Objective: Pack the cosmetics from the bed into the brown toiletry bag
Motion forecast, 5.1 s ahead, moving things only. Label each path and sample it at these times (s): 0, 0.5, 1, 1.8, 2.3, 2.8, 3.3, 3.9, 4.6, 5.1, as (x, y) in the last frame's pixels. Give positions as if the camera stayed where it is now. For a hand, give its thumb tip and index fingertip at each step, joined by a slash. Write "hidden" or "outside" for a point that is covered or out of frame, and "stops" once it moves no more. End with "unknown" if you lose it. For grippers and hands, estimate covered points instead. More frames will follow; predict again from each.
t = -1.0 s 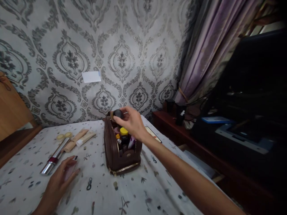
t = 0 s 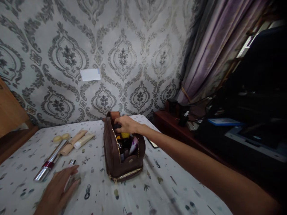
black round compact: (117, 126) (124, 125) (125, 125) (126, 128) stops
small jar with yellow lid: (65, 137) (65, 137) (65, 137) (65, 137) (65, 137) (65, 137) (65, 137) (65, 137) (56, 143) (39, 159)
silver bottle with red band: (52, 159) (52, 159) (52, 159) (52, 159) (49, 155) (46, 161) (45, 169) (41, 166) stops
pale pink cosmetic tube: (69, 176) (69, 176) (69, 176) (69, 176) (46, 197) (44, 198) (44, 203) stops
left hand: (77, 182)/(77, 168) (79, 184)/(81, 171) (79, 184)/(81, 171) (74, 183)/(80, 171) (48, 169)/(54, 165) (44, 171)/(44, 165) (45, 167)/(45, 168) (59, 141)/(59, 134) (58, 145)/(57, 145) (44, 159)/(39, 160)
right hand: (116, 130)/(115, 125) (125, 131)/(122, 126) (127, 132)/(123, 126) (71, 201)/(80, 201) (66, 166)/(68, 171) (69, 171)/(67, 168) (68, 171)/(67, 168) (69, 168)/(69, 168) (70, 168)/(68, 168) (71, 168)/(67, 169)

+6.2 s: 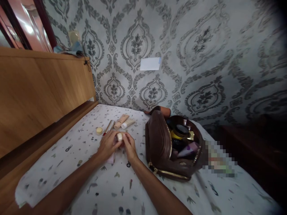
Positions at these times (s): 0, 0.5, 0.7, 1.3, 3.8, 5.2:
right hand: (123, 133)/(120, 135) (123, 134)/(122, 133) (123, 133)/(121, 133) (123, 134)/(121, 134) (175, 118)/(174, 116) (117, 153)/(117, 159)

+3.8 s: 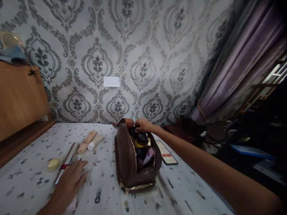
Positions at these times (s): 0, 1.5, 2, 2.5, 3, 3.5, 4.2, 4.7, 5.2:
small jar with yellow lid: (53, 164) hidden (59, 157) (79, 169) (85, 172) (88, 169) (87, 169) stops
right hand: (136, 128)/(135, 126) (77, 190)/(77, 200) (79, 185)/(75, 186) (81, 181)/(87, 164) (81, 182)/(84, 169) (85, 174)/(86, 168) (86, 174)/(91, 159) (89, 170)/(91, 163) (91, 168)/(91, 167)

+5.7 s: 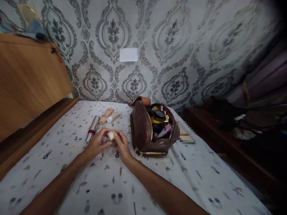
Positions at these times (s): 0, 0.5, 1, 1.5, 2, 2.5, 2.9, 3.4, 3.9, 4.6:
small jar with yellow lid: (111, 136) (111, 135) (111, 137) (110, 136) (111, 136) (113, 135) (134, 105) (155, 107) (156, 108) hidden
left hand: (111, 141)/(111, 132) (111, 139)/(112, 132) (111, 141)/(110, 132) (111, 141)/(110, 133) (112, 142)/(110, 130) (113, 144)/(112, 131) (112, 144)/(112, 132) (113, 145)/(114, 135) (113, 146)/(115, 136) (114, 146)/(116, 137)
right hand: (114, 133)/(112, 133) (115, 133)/(111, 131) (116, 133)/(113, 136) (114, 134)/(113, 135) (117, 133)/(114, 134) (118, 131)/(115, 134) (138, 104)/(134, 101) (155, 107)/(155, 105) (155, 108)/(156, 108) (151, 107)/(150, 108)

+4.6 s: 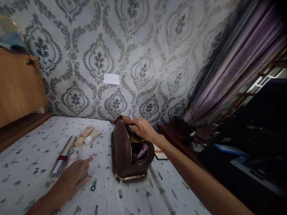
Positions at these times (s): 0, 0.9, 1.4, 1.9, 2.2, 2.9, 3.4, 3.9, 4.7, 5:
silver bottle with red band: (64, 155) (64, 155) (65, 152) (65, 152) (70, 146) (93, 162) (82, 156) stops
peach cosmetic tube: (84, 136) (84, 136) (84, 136) (84, 136) (84, 136) (84, 136) (84, 136) (82, 134) (99, 149) (101, 151)
left hand: (89, 174)/(93, 161) (86, 162)/(88, 154) (63, 151)/(61, 146) (66, 154)/(63, 150) (67, 149)/(69, 146) (90, 166)/(92, 159) (75, 150)/(77, 147) (80, 137)/(77, 138) (88, 164)/(89, 165) (88, 168)/(90, 168)
right hand: (130, 126)/(129, 127) (90, 185)/(86, 180) (91, 183)/(84, 180) (90, 183)/(83, 182) (91, 181)/(85, 180) (91, 175)/(90, 170) (91, 177)/(94, 163) (91, 178)/(91, 168) (95, 162)/(90, 168) (96, 164)/(93, 167)

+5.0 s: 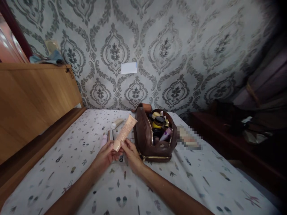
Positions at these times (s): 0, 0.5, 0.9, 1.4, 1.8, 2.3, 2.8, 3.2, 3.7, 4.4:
peach cosmetic tube: (125, 133) (127, 131) (154, 127) (174, 124) (164, 124) (152, 125) hidden hidden hidden hidden
left hand: (115, 143)/(118, 144) (116, 143)/(117, 147) (136, 137)/(137, 133) (148, 133)/(153, 130) (146, 135)/(150, 129) (145, 135)/(150, 130) (144, 135)/(151, 130) (144, 137)/(151, 129) (129, 138)/(130, 132) (106, 134)/(106, 134)
right hand: (121, 141)/(119, 144) (122, 142)/(122, 139) (151, 140)/(150, 138) (172, 126)/(174, 127) (159, 123)/(161, 122) (148, 122)/(149, 122) (150, 122)/(146, 117) (160, 113)/(153, 112) (134, 154)/(132, 157) (116, 144)/(117, 148)

